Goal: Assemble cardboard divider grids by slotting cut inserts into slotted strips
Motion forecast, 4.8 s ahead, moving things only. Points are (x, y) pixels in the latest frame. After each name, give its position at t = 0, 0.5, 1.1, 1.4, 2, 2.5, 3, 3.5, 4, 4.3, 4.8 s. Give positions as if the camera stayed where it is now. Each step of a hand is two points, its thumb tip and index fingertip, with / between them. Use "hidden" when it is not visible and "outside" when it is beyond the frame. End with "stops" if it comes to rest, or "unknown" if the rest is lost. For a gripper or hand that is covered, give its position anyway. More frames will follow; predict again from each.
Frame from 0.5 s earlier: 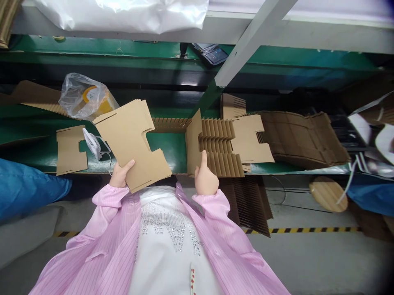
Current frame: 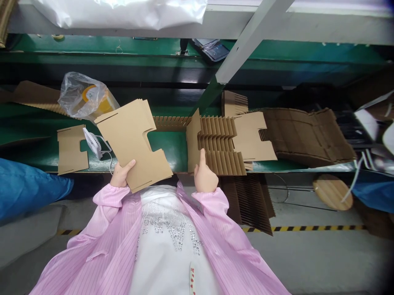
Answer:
stack of notched cardboard inserts: (132, 145) (133, 145) (145, 148) (142, 150) (124, 138) (124, 140) (127, 141) (129, 142) (143, 146) (139, 151) (124, 140)
notched cardboard insert: (193, 142) (189, 145) (186, 144) (186, 144) (186, 144) hidden hidden hidden hidden hidden hidden
notched cardboard insert: hidden hidden hidden (160, 143) (206, 139) (195, 139) (196, 140) (186, 144) (179, 145) stops
notched cardboard insert: hidden hidden hidden hidden hidden hidden hidden hidden hidden (159, 146) (203, 140)
left hand: (135, 161)/(130, 153) (136, 160)/(131, 152) (144, 163)/(141, 157) (143, 161)/(141, 156) (127, 153)/(123, 147) (126, 155)/(122, 149) (127, 155)/(124, 150) (129, 157)/(125, 151) (138, 160)/(137, 154) (138, 159)/(139, 153) (116, 152)/(116, 146)
right hand: (198, 166)/(204, 151) (196, 166)/(199, 152) (168, 167)/(171, 159) (187, 161)/(188, 159) (215, 166)/(223, 162) (202, 166)/(211, 154) (202, 166)/(211, 153) (195, 164)/(195, 149) (171, 163)/(173, 158) (184, 162)/(185, 161) (215, 162)/(221, 158)

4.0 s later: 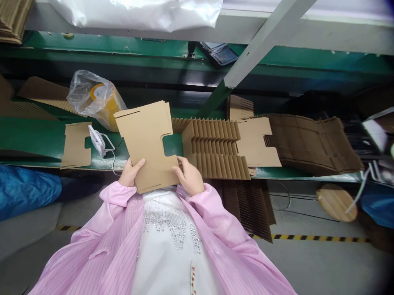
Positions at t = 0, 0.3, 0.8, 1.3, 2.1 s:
stack of notched cardboard inserts: (148, 146) (144, 151) (129, 139) (129, 141) (134, 142)
notched cardboard insert: hidden (164, 146) (208, 143) (203, 141) (198, 142)
left hand: (143, 159)/(142, 154) (142, 158)/(144, 153) (122, 150)/(121, 145) (121, 152)/(122, 148) (126, 153)/(126, 149)
right hand: (175, 165)/(177, 159) (188, 164)/(189, 163) (220, 165)/(226, 162) (213, 162)/(220, 159) (204, 166)/(208, 158)

